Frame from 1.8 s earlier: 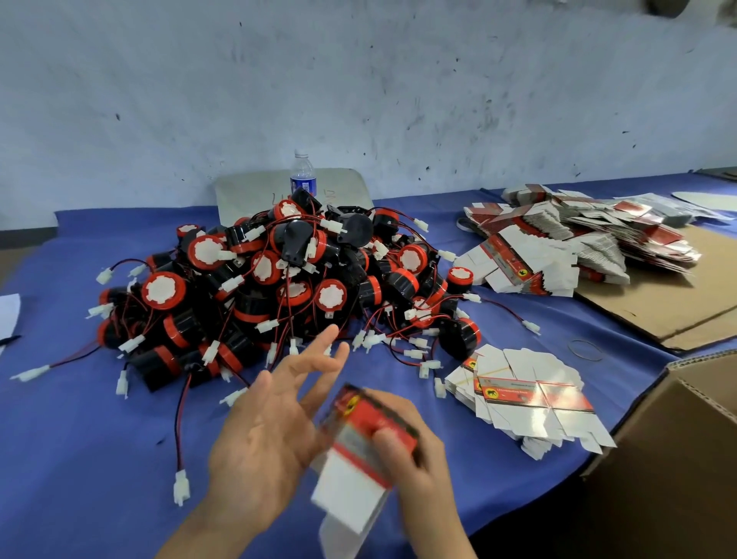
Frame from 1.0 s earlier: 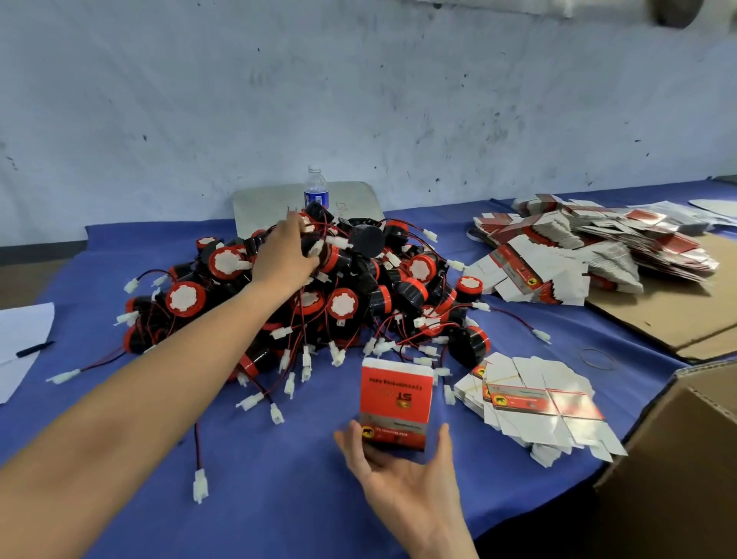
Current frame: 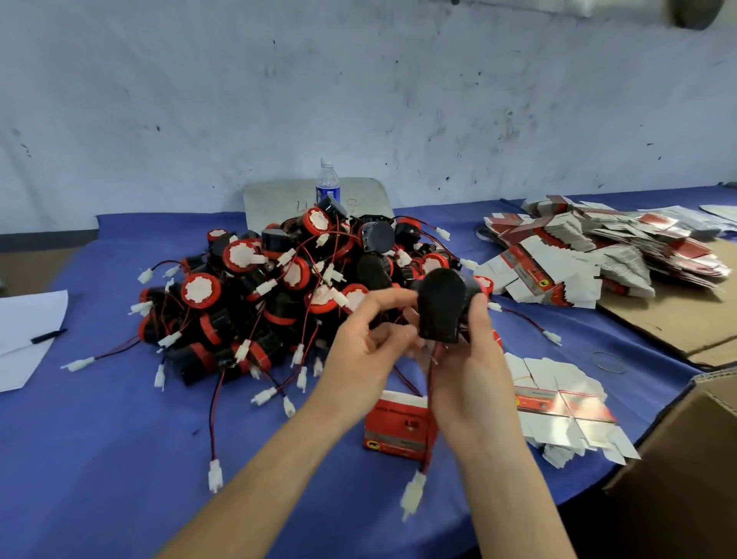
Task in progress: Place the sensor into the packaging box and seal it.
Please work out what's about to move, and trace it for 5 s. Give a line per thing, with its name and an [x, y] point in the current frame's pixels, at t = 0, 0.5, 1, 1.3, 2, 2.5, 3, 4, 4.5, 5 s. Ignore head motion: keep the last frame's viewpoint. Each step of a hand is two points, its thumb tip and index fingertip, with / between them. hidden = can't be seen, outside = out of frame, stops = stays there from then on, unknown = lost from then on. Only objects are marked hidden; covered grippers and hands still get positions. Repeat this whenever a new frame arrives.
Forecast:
red and white packaging box: [398, 425] [406, 433] [403, 430] [401, 425] [403, 421] [404, 422] [401, 418] [407, 439] [400, 439] [404, 447]
black and red wired sensor: [444, 304] [399, 388] [388, 396] [387, 398] [387, 405] [387, 409] [383, 407] [394, 428] hidden hidden
left hand: [410, 325]/[419, 297] [407, 449]/[373, 352] [406, 443]/[388, 361] [403, 440]/[394, 405] [403, 441]/[401, 394] [405, 444]/[404, 392] [409, 451]/[413, 391] [410, 404]/[406, 386] [399, 396]/[423, 385] [411, 425]/[432, 411]
right hand: [475, 293]/[431, 281] [394, 402]/[393, 375] [389, 411]/[423, 394] [391, 396]/[393, 391] [396, 366]/[405, 387] [420, 397]/[424, 410] [423, 400]/[420, 405] [427, 375]/[424, 398] [416, 421]/[404, 422] [423, 388]/[398, 409]

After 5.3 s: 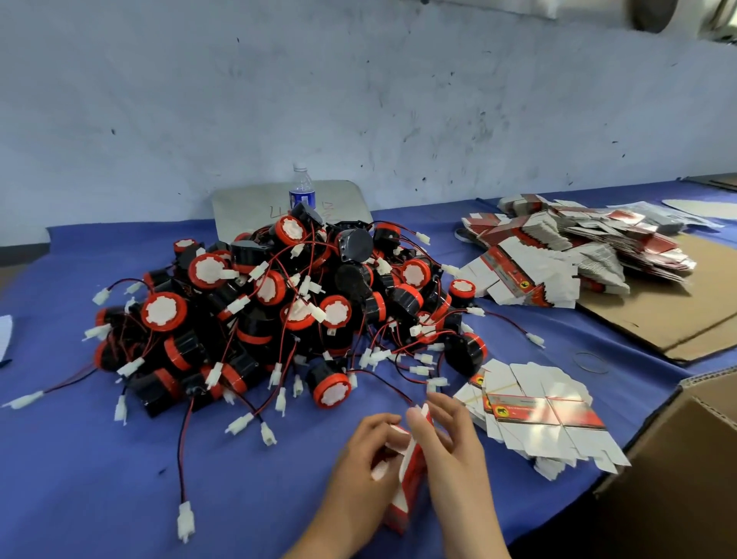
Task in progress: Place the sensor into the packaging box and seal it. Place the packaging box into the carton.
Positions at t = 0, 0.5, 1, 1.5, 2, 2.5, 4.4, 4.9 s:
red and white packaging box: [402, 478] [429, 445] [398, 430] [416, 457] [438, 490] [429, 461] hidden hidden
red and white packaging box: [544, 411] [544, 411] [544, 411] [544, 411] [544, 411] [544, 411] [500, 420] [429, 413]
left hand: [401, 450]/[411, 448] [402, 422]/[421, 411] [388, 424]/[389, 406] [381, 427]/[385, 409] [457, 526]/[440, 430] [424, 440]/[415, 425] [454, 434]/[466, 418] [433, 522]/[380, 377]
right hand: [404, 412]/[417, 396] [430, 384]/[435, 352] [399, 405]/[408, 367] [378, 417]/[398, 370] [440, 440]/[435, 459] [421, 462]/[436, 433] [632, 386]/[535, 353] [456, 400]/[449, 384]

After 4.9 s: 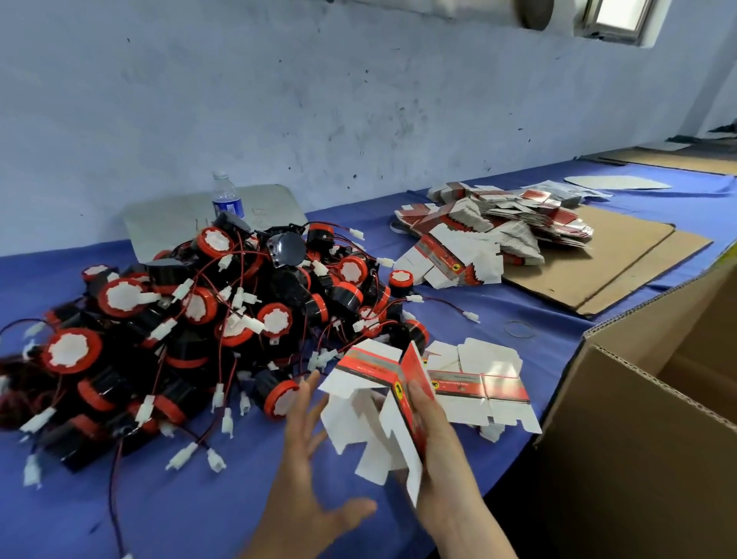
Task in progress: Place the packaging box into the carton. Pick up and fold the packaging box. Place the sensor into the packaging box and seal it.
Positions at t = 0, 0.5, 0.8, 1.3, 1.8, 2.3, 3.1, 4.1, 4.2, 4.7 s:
red and white packaging box: [382, 403] [299, 424] [306, 435] [312, 442] [314, 457] [313, 453] [352, 433] [347, 434] [347, 434] [351, 443]
black and red wired sensor: [276, 394] [276, 394] [276, 394] [276, 394] [276, 394] [276, 394] [276, 394] [301, 394] [304, 397] [320, 407]
left hand: [386, 509]/[323, 378] [351, 465]/[289, 390] [344, 448]/[310, 402] [320, 435]/[298, 387] [320, 445]/[293, 376] [303, 440]/[312, 386] [288, 400]/[265, 374] [311, 418]/[297, 382] [309, 422]/[298, 382] [320, 427]/[299, 369]
right hand: [398, 387]/[394, 373] [351, 411]/[359, 401] [311, 422]/[300, 367] [291, 429]/[294, 432] [311, 424]/[288, 409] [318, 413]/[305, 370] [369, 379]/[351, 376] [378, 366]/[397, 324] [336, 376]/[339, 325] [314, 418]/[298, 372]

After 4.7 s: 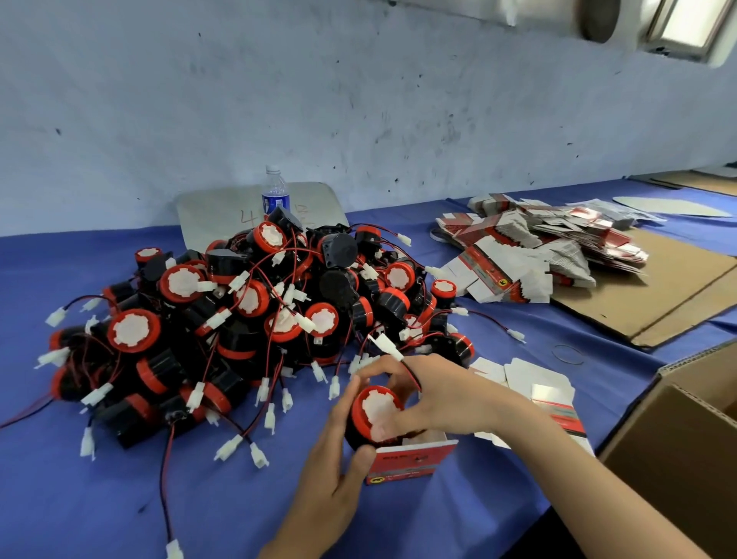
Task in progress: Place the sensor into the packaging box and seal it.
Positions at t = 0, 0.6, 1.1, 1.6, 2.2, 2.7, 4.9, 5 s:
red and white packaging box: [407, 458] [410, 457] [414, 456] [412, 456] [411, 453] [414, 459] [442, 488] [447, 489]
black and red wired sensor: [374, 416] [390, 436] [393, 450] [385, 448] [380, 444] [387, 445] hidden hidden
left hand: [376, 437]/[355, 374] [415, 480]/[385, 393] [418, 484]/[407, 428] [421, 492]/[392, 450] [421, 489]/[395, 448] [420, 487]/[398, 450] [446, 504]/[426, 478] [447, 499]/[425, 477]
right hand: [371, 427]/[354, 377] [396, 431]/[392, 422] [410, 377]/[420, 378] [400, 383]/[402, 375] [390, 373]/[393, 383] [411, 424]/[416, 423] [429, 446]/[439, 450] [429, 451]/[441, 454]

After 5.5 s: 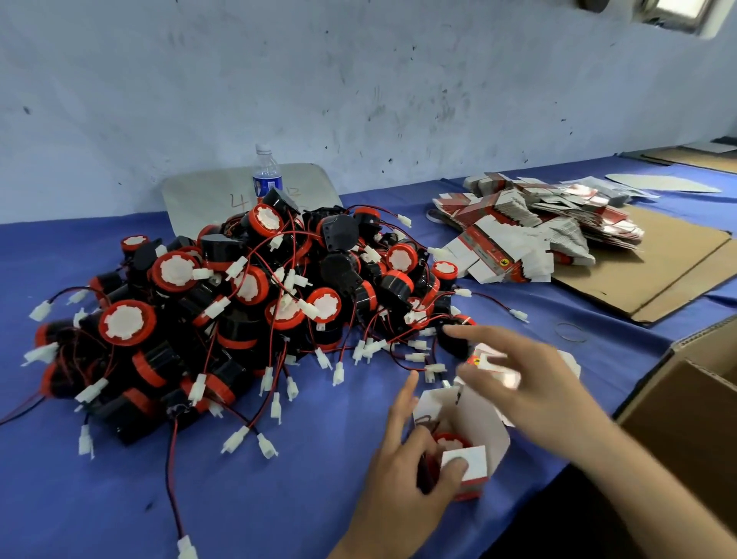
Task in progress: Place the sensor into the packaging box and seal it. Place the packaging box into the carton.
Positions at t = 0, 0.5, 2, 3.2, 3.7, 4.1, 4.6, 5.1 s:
red and white packaging box: [458, 444] [452, 449] [448, 440] [511, 416] outside hidden hidden hidden
red and white packaging box: [507, 371] [507, 371] [507, 371] [507, 371] [507, 371] [529, 390] [512, 340] [404, 418]
left hand: [468, 456]/[445, 468] [442, 446]/[433, 397] [423, 462]/[431, 411] [405, 423]/[375, 375] [378, 414]/[381, 384] [382, 421]/[395, 401] [411, 394]/[389, 374] [425, 443]/[382, 372]
right hand: [454, 362]/[438, 329] [467, 415]/[446, 391] [437, 450]/[429, 417] [528, 426]/[515, 389] [676, 314]/[648, 295] [511, 441]/[503, 371] [524, 357]/[483, 340] [453, 427]/[394, 392]

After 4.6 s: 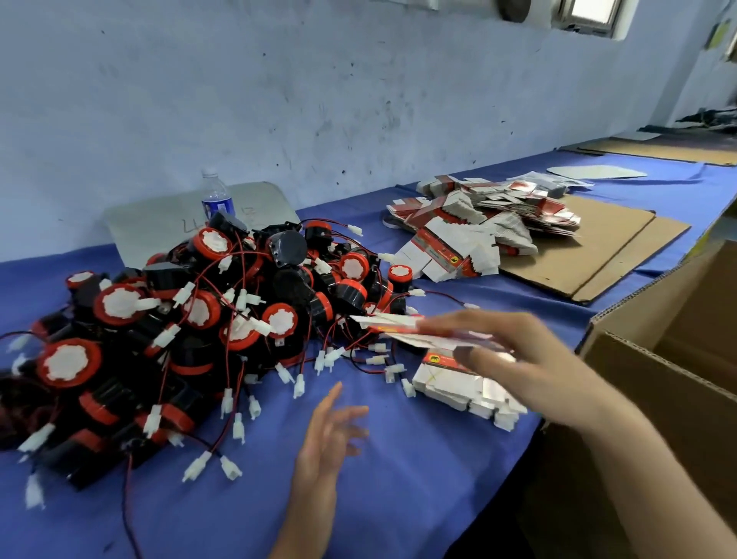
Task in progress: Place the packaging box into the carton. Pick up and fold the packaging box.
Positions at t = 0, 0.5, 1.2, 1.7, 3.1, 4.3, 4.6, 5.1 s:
red and white packaging box: [432, 332] [356, 418] [324, 443] [356, 427] [327, 443] [351, 457] [360, 461] [354, 476]
left hand: [362, 395]/[345, 380] [378, 440]/[337, 379] [280, 417]/[265, 382] [312, 419]/[271, 374] [307, 407]/[316, 387] [345, 436]/[351, 418] [353, 446]/[357, 425] [351, 463]/[339, 411]
right hand: [449, 346]/[415, 336] [397, 420]/[348, 396] [326, 449]/[352, 397] [370, 405]/[341, 419] [356, 388]/[346, 384] [375, 400]/[371, 372] [368, 429]/[369, 375] [347, 439]/[332, 384]

